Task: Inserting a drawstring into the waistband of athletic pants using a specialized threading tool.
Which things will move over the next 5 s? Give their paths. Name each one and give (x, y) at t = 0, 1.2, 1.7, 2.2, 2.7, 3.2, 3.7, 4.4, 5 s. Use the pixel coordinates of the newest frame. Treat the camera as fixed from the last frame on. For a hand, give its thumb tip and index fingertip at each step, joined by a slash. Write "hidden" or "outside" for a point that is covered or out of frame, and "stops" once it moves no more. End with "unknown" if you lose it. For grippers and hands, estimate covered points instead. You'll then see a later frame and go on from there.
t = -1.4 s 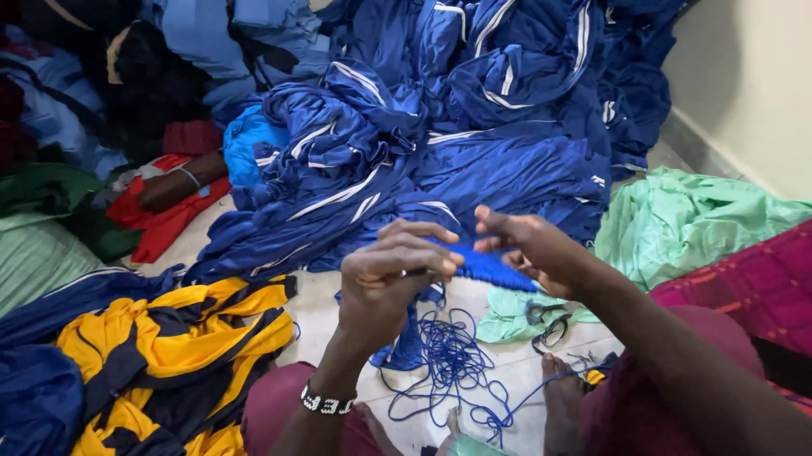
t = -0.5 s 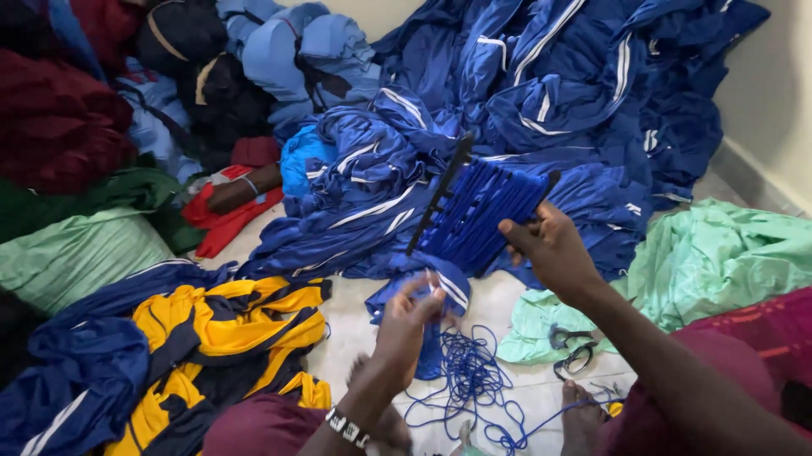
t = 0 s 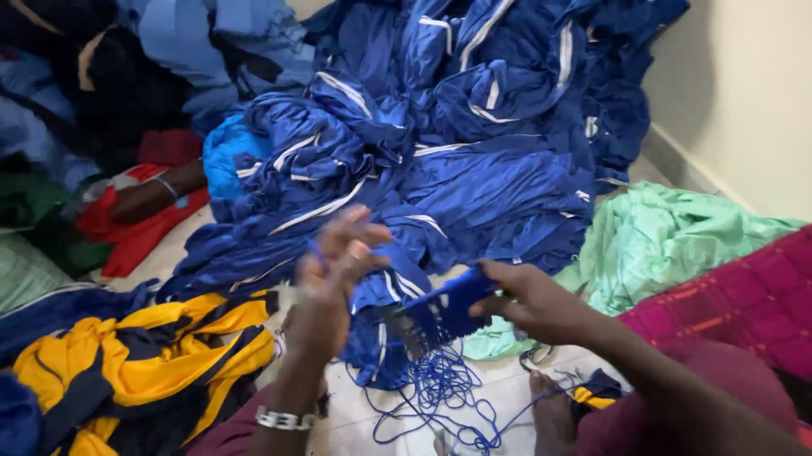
black plastic winder with blue cord: (441, 312) (474, 253) (447, 382) (498, 244) (470, 290) (471, 334) (483, 225) (488, 231) (488, 240)
loose blue drawstring cord: (438, 380) (413, 374) (293, 272) (427, 357) (407, 374) (290, 275) (439, 352) (445, 368) (431, 385)
left hand: (360, 247)/(369, 212) (378, 318)/(456, 341) (307, 270)/(325, 238) (431, 333)/(451, 370) (356, 281)/(393, 249) (297, 261)/(320, 242) (429, 316)/(458, 321) (429, 315)/(466, 300) (448, 361)/(426, 334)
right hand: (474, 306)/(469, 288) (506, 259)/(505, 266) (480, 360)/(471, 357) (517, 256)/(523, 254) (504, 282)/(513, 292) (492, 323)/(483, 308) (508, 221)/(506, 227) (526, 228)/(526, 238) (519, 229)/(521, 235)

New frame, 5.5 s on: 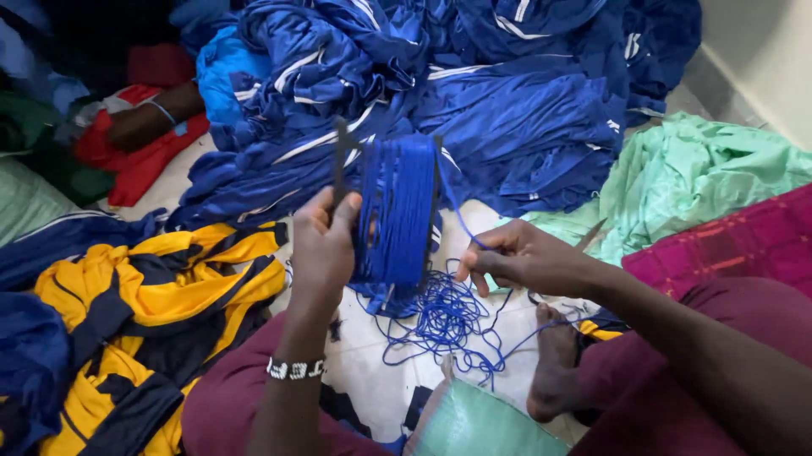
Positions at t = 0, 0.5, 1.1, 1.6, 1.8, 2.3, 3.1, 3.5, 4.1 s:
black plastic winder with blue cord: (391, 213) (413, 243) (426, 274) (403, 211) (417, 254) (402, 215) (415, 291) (399, 228) (394, 236)
loose blue drawstring cord: (441, 317) (451, 342) (449, 330) (449, 325) (451, 324) (448, 339) (489, 332) (443, 343) (461, 324)
left hand: (356, 198)/(365, 210) (355, 211)/(376, 220) (396, 251)/(407, 239) (360, 205)/(368, 187) (400, 237)/(396, 226) (342, 200)/(352, 195) (375, 234)/(383, 246) (335, 205)/(350, 214) (334, 201)/(348, 210)
right hand: (470, 251)/(480, 279) (492, 250)/(473, 222) (656, 90)/(597, 95) (475, 317)/(470, 350) (607, 141)/(553, 151) (449, 337)/(434, 343) (562, 174)/(504, 174) (435, 342)/(423, 358) (501, 274)/(471, 275)

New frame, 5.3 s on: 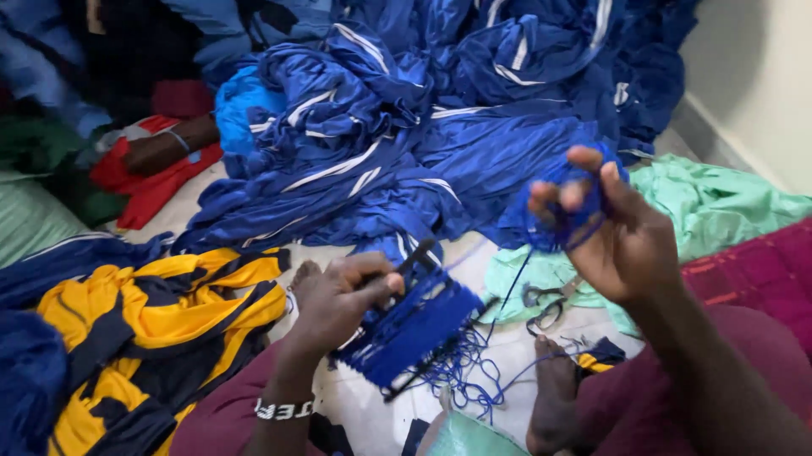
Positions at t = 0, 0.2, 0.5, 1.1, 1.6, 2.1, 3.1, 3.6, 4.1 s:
black plastic winder with blue cord: (409, 323) (424, 305) (390, 257) (412, 210) (474, 242) (471, 258) (483, 229) (469, 224) (483, 251)
loose blue drawstring cord: (565, 209) (519, 256) (454, 353) stops
left hand: (400, 280)/(398, 288) (375, 252)/(385, 262) (339, 232)/(351, 241) (373, 216)/(382, 221) (434, 252)/(452, 258) (413, 226)/(425, 250) (401, 229)/(417, 247) (422, 244)/(428, 240) (411, 257)/(432, 255)
right hand: (612, 174)/(567, 159) (530, 272)/(495, 255) (464, 345)/(450, 374) (514, 267)/(512, 277) (514, 241)/(505, 227) (514, 234)/(503, 233) (518, 245)/(518, 244) (540, 209)/(513, 238) (528, 248)/(529, 243)

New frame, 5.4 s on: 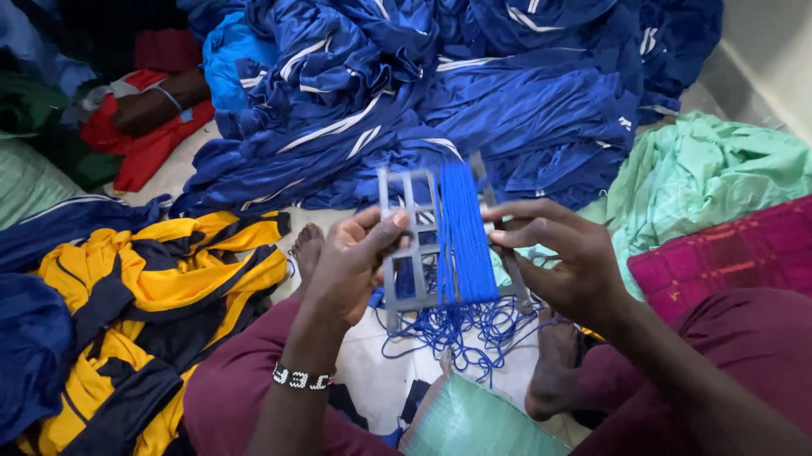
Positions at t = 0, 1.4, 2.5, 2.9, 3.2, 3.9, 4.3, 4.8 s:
black plastic winder with blue cord: (448, 241) (487, 214) (458, 188) (489, 223) (486, 239) (518, 219) (502, 235) (516, 211)
left hand: (392, 214)/(408, 216) (442, 224)/(460, 209) (449, 213)/(456, 198) (462, 245)/(484, 227) (405, 197)/(436, 204) (474, 255)/(476, 237) (347, 183)/(418, 232) (453, 217)/(464, 208)
right hand: (500, 255)/(498, 242) (551, 186)/(541, 213) (551, 192)/(521, 255) (539, 219)/(520, 223) (538, 235)/(511, 212) (569, 190)/(570, 220) (541, 216)/(522, 202) (580, 175)/(534, 210)

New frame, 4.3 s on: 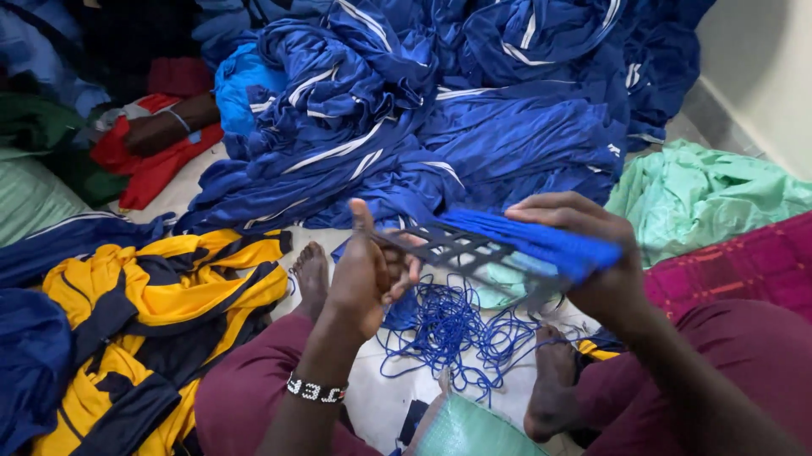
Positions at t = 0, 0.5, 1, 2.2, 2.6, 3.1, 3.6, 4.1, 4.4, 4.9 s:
black plastic winder with blue cord: (495, 250) (507, 228) (484, 222) (472, 230) (490, 265) (467, 252) (482, 244) (445, 211) (493, 271) (489, 242)
left hand: (350, 203)/(416, 248) (449, 232)/(459, 224) (411, 216)/(442, 244) (439, 249)/(436, 242) (437, 248)/(449, 240) (424, 228)/(439, 235) (435, 243)/(460, 231) (434, 230)/(438, 226) (455, 260)/(476, 247) (420, 226)/(448, 233)
right hand: (530, 231)/(512, 219) (565, 194)/(524, 227) (518, 241)/(504, 220) (539, 211)/(538, 201) (542, 204)/(513, 249) (516, 237)/(501, 225) (531, 218)/(530, 244) (528, 217)/(510, 204) (534, 210)/(532, 256) (540, 236)/(503, 227)

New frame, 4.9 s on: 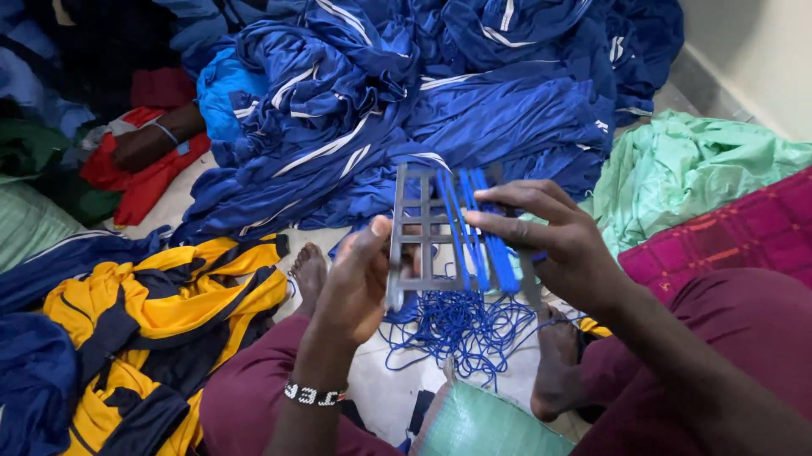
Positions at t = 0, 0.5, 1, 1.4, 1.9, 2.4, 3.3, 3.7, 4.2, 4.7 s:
black plastic winder with blue cord: (459, 234) (493, 221) (449, 225) (438, 233) (464, 216) (442, 210) (446, 211) (488, 276) (457, 289) (423, 298)
left hand: (389, 224)/(421, 228) (420, 238)/(430, 222) (380, 226)/(377, 196) (424, 243)/(426, 242) (417, 243)/(442, 222) (421, 242)/(431, 227) (420, 234)/(431, 231) (432, 249)/(450, 238) (422, 248)/(433, 222) (399, 257)/(422, 242)
right hand: (509, 223)/(470, 218) (545, 180)/(517, 224) (497, 236)/(507, 252) (512, 210)/(498, 188) (513, 208)/(521, 236) (526, 200)/(511, 182) (527, 200)/(506, 185) (528, 189)/(513, 230) (502, 247)/(499, 236) (473, 288)/(474, 283)

